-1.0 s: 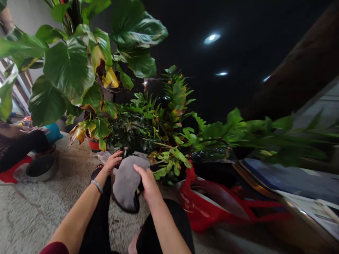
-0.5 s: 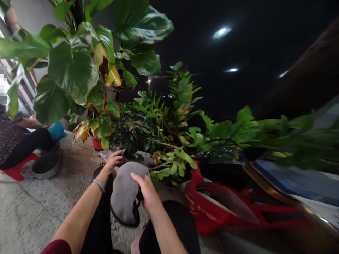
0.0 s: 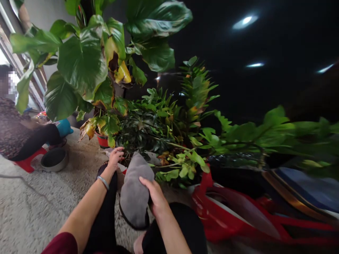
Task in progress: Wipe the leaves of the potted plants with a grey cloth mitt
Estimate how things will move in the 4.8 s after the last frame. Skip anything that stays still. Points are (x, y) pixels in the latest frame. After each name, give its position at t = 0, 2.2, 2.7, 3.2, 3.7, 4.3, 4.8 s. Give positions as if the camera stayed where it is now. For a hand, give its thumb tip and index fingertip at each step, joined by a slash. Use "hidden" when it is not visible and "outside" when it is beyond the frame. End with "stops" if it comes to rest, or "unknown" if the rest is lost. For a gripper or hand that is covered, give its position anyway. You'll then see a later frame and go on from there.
grey cloth mitt: (136, 190) (113, 174) (116, 174) (126, 186) (134, 184) (144, 208) hidden
right hand: (139, 174)/(139, 173) (111, 152)/(111, 148) (116, 160)/(116, 157) (128, 168)/(128, 164) (144, 161)/(143, 161) (151, 189)/(150, 183) unknown

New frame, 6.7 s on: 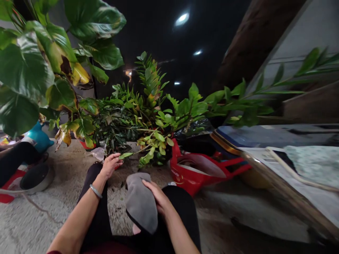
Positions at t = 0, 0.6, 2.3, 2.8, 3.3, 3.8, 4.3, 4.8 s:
grey cloth mitt: (141, 202) hidden (115, 164) (113, 176) (110, 178) (113, 165) (105, 161) (111, 165)
left hand: (120, 159)/(120, 155) (111, 158)/(108, 154) (104, 152)/(105, 149) (103, 152)/(105, 149) (100, 147)/(104, 148) (101, 149)/(103, 148) (104, 151)/(105, 151) (105, 154)/(107, 149)

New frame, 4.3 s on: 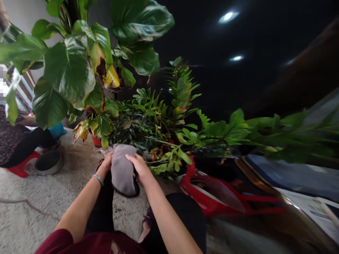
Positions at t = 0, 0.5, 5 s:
grey cloth mitt: (124, 169) (130, 174) (140, 180)
left hand: (120, 154)/(119, 154) (119, 157)/(121, 152) (120, 155)/(118, 147)
right hand: (124, 155)/(125, 154) (130, 158)/(129, 159) (140, 162)/(140, 158)

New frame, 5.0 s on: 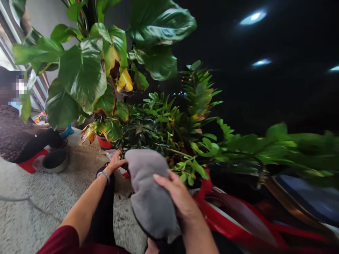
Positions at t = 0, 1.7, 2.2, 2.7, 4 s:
grey cloth mitt: (151, 193) (179, 223) (173, 208) hidden (157, 204)
left hand: (127, 160)/(126, 151) (138, 164)/(137, 162) (139, 167)/(139, 164) (139, 168)/(139, 164) (127, 160)/(129, 155)
right hand: (152, 174)/(152, 168) (195, 206)/(193, 204) (185, 194)/(183, 193) unknown

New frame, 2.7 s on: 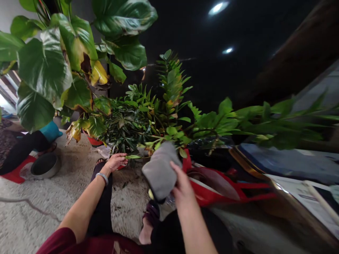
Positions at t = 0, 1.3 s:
left hand: (125, 158)/(126, 155) (113, 153)/(116, 148)

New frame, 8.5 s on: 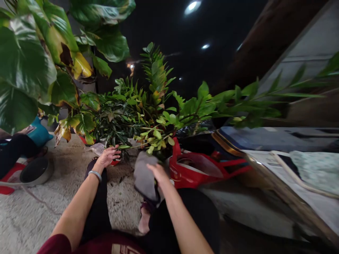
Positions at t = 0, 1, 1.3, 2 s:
grey cloth mitt: (147, 178) (133, 155) (129, 176) (133, 147)
left hand: (115, 152)/(115, 148) (110, 152)/(109, 144) (111, 151)/(111, 144) (112, 151)/(112, 145)
right hand: (148, 163)/(150, 161) (137, 149)/(136, 149) (130, 159)/(130, 157) (133, 145)/(135, 142)

